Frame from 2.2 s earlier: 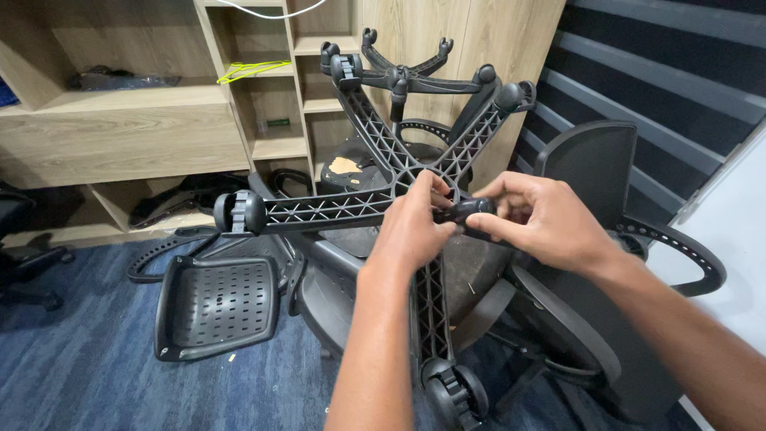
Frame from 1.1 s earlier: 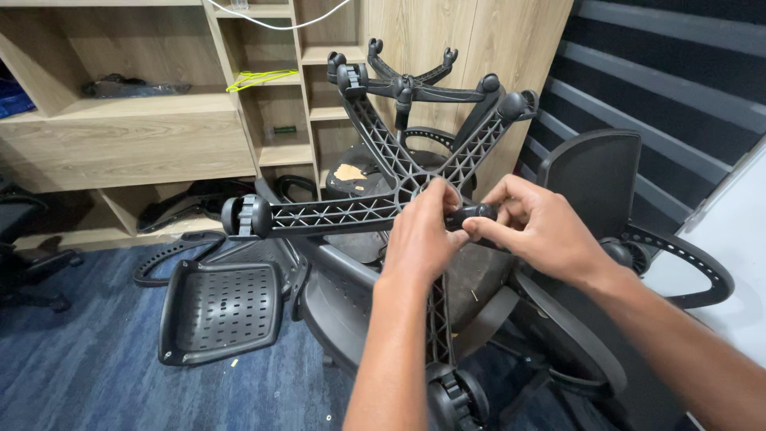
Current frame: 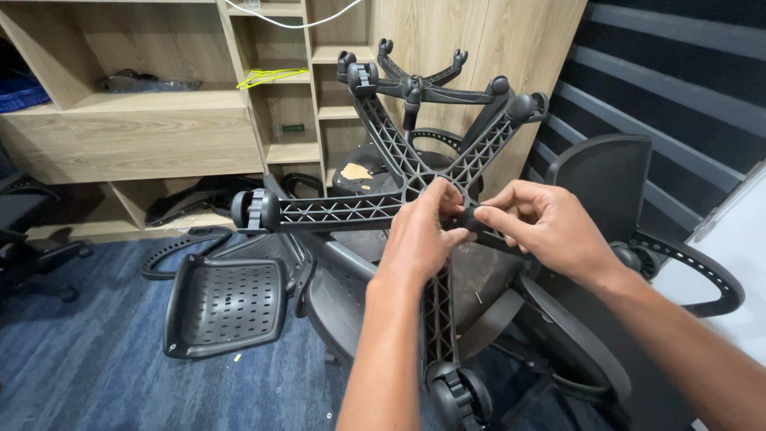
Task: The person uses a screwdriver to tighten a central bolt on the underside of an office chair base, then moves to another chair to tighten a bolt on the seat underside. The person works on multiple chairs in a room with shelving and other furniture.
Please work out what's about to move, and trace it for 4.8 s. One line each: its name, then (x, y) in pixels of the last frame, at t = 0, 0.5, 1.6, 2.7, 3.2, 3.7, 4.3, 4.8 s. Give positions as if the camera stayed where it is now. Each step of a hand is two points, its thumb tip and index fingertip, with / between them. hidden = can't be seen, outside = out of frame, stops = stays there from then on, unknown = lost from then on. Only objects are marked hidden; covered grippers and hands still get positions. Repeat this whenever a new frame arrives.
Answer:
left hand: (470, 239)/(454, 200) (468, 241)/(464, 211) (473, 247)/(468, 212) (466, 246)/(472, 207) (470, 242)/(470, 204) (472, 249)/(471, 213) (474, 239)/(464, 204) (475, 238)/(458, 208)
right hand: (483, 215)/(482, 217) (491, 215)/(487, 222) (488, 225)/(492, 229) (481, 227)/(483, 214) (484, 231)/(480, 219) (489, 226)/(482, 223) (482, 222)/(485, 216) (477, 227)/(476, 216)

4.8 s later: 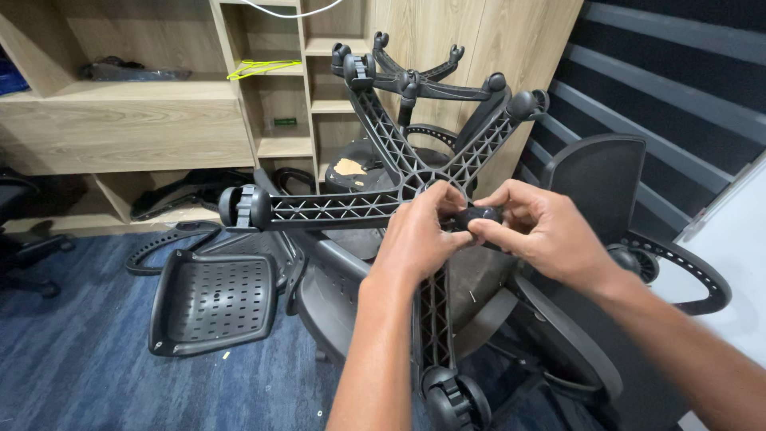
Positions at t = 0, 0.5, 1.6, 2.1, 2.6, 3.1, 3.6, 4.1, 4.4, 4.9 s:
left hand: (474, 239)/(457, 208) (466, 241)/(466, 202) (474, 233)/(469, 203) (472, 230)/(471, 198) (470, 233)/(467, 198) (467, 232)/(468, 191) (469, 232)/(470, 196) (471, 246)/(465, 202) stops
right hand: (477, 229)/(476, 216) (479, 224)/(490, 220) (484, 218)/(486, 211) (481, 217)/(493, 212) (485, 228)/(483, 194) (486, 239)/(485, 206) (479, 228)/(476, 214) (477, 229)/(495, 223) (485, 246)/(483, 210) (481, 243)/(476, 191)

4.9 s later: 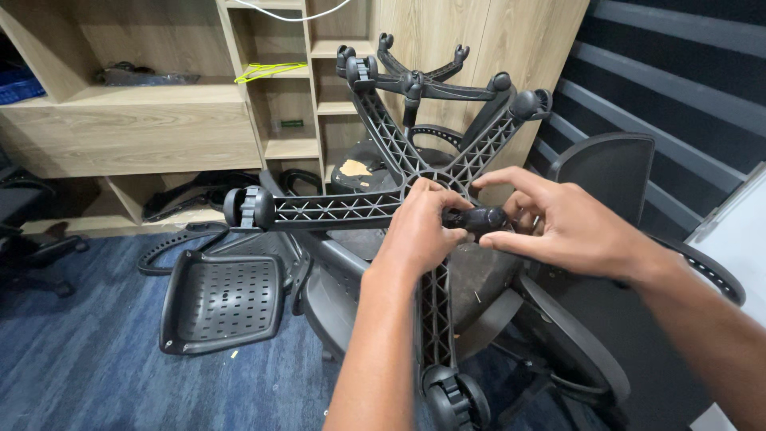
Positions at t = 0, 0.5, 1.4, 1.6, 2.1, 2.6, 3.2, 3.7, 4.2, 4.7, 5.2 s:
black-handled screwdriver: (470, 219) (468, 219) (458, 182) (438, 192) (402, 210) (396, 223) (397, 219) (397, 219) (392, 216) (398, 217) (396, 209)
left hand: (463, 239)/(464, 206) (467, 237)/(462, 201) (450, 195)/(451, 175) (426, 210)/(426, 195) (390, 226)/(394, 211) (405, 238)/(397, 212) (380, 231)/(378, 224) (375, 229)/(384, 216) (369, 238)/(377, 224) (384, 222)/(391, 214) (378, 218)/(377, 203)
right hand: (481, 244)/(475, 192) (476, 240)/(468, 210) (495, 175)/(481, 170) (466, 190)/(453, 182) (424, 211)/(418, 199) (417, 239)/(414, 215) (420, 234)/(416, 204) (424, 233)/(418, 210) (422, 224)/(414, 204) (421, 227)/(418, 200) (414, 223)/(412, 203)

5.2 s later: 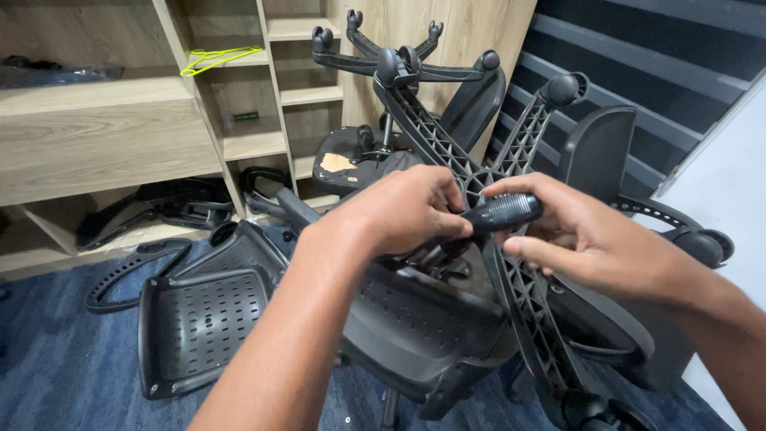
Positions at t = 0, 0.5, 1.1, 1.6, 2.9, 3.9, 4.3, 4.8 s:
black-handled screwdriver: (481, 219) (480, 234) (476, 221) (468, 199) (460, 214) (456, 223) (451, 216) (451, 214)
left hand: (463, 232)/(450, 212) (464, 257)/(449, 219) (466, 233)/(452, 223) (458, 222)/(440, 199) (452, 236)/(442, 205) (447, 245)/(434, 220) (448, 242)/(431, 210) (445, 236)/(428, 209)
right hand: (514, 236)/(493, 209) (508, 250)/(489, 207) (511, 239)/(487, 207) (503, 219)/(485, 168) (491, 192)/(485, 212) (480, 207)/(485, 225) (497, 208)/(478, 207) (491, 211)/(473, 207)

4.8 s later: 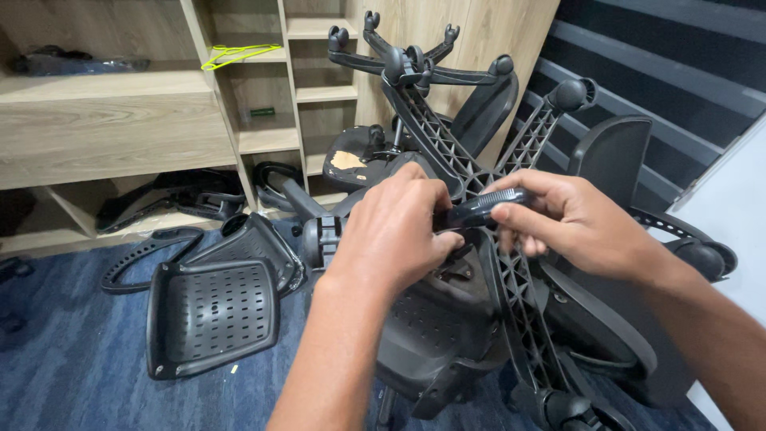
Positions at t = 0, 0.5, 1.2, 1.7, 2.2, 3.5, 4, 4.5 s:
left hand: (456, 235)/(441, 208) (458, 230)/(446, 202) (451, 227)/(434, 195) (455, 229)/(438, 196) (461, 233)/(441, 202) (467, 229)/(454, 188) (466, 237)/(454, 202) (469, 234)/(453, 204)
right hand: (504, 213)/(487, 208) (498, 216)/(485, 198) (497, 211)/(482, 197) (502, 202)/(484, 202) (508, 204)/(491, 209) (499, 189)/(492, 195) (512, 200)/(491, 197) (513, 209)/(494, 203)

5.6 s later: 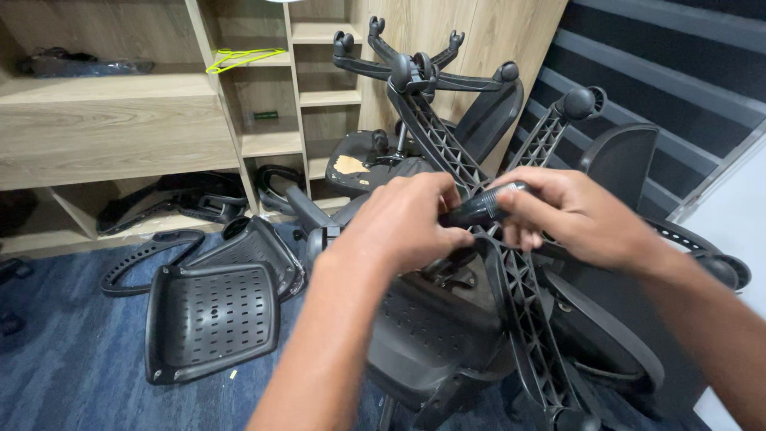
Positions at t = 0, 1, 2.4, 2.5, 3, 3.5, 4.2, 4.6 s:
black-handled screwdriver: (468, 212) (482, 212) (477, 201) (480, 196) (486, 197) (487, 214) (499, 232) (485, 232)
left hand: (465, 243)/(447, 211) (472, 221)/(466, 213) (465, 223)/(454, 195) (462, 216)/(454, 202) (464, 216)/(466, 199) (457, 231)/(470, 212) (483, 253)/(471, 221) (461, 261)/(458, 229)
right hand: (509, 199)/(489, 204) (512, 220)/(488, 203) (521, 197)/(508, 193) (514, 210)/(499, 183) (524, 198)/(513, 191) (535, 207)/(517, 203) (532, 220)/(524, 241) (505, 226)/(501, 241)

